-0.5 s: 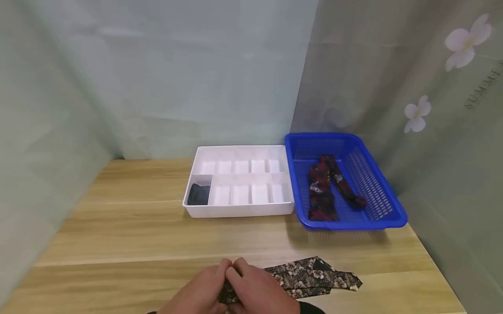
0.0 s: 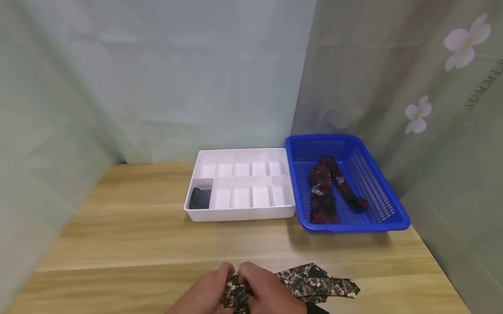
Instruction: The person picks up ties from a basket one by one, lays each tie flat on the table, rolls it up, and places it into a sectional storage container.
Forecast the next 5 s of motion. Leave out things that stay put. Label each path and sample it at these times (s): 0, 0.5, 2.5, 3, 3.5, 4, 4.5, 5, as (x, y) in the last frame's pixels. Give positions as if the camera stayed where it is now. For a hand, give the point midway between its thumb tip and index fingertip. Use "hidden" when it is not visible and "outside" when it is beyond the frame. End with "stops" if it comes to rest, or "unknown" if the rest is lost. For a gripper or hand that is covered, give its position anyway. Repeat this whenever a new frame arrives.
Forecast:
dark floral tie: (291, 282) (292, 284) (244, 293) (243, 294) (247, 295) stops
left hand: (229, 292) (231, 292) (237, 293) (232, 294) (234, 296) (235, 295) (240, 298) (237, 294)
right hand: (232, 292) (239, 295) (234, 292) (236, 289) (247, 294) (243, 294) (244, 296) (250, 295)

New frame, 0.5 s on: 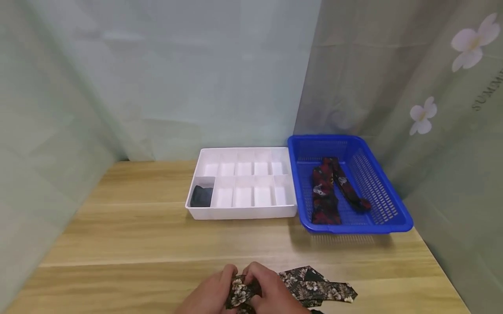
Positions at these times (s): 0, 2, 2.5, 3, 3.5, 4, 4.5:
dark floral tie: (292, 284) (245, 292) (243, 293) (247, 294) stops
left hand: (231, 291) (238, 292) (233, 292) (234, 295) (235, 293) (240, 297) (238, 293)
right hand: (240, 294) (235, 291) (236, 288) (247, 293) (244, 293) (244, 295) (251, 294)

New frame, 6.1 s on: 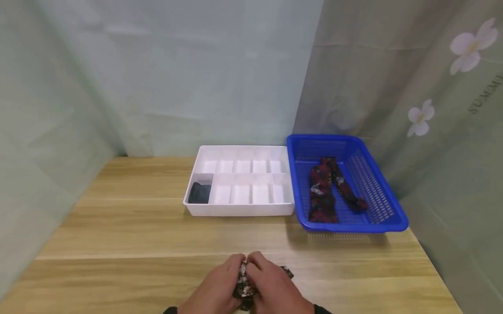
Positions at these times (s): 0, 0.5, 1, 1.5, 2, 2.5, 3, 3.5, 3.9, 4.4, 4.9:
dark floral tie: (244, 284) (246, 278) (247, 274) (248, 277) (250, 277) (251, 255) (249, 247) (250, 249) (251, 247) (246, 245) hidden
left hand: (234, 278) (236, 274) (235, 272) (238, 279) (241, 273) (240, 249) (240, 239) (240, 240) (244, 244) (238, 244) unknown
right hand: (250, 290) (251, 285) (254, 285) (241, 282) (246, 281) (240, 254) (248, 250) (244, 251) (244, 238) (235, 239) unknown

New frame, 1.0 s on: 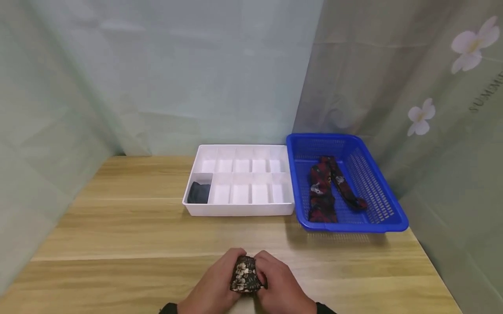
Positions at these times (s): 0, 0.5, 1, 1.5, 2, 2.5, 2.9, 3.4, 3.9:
dark floral tie: (246, 275) (247, 278) (250, 277) (251, 255) (248, 248) (249, 249) (250, 247) (245, 245) hidden
left hand: (234, 272) (238, 280) (241, 273) (240, 250) (239, 240) (239, 240) (244, 245) (237, 245) unknown
right hand: (253, 286) (241, 282) (245, 282) (240, 254) (248, 251) (243, 252) (243, 238) (234, 239) unknown

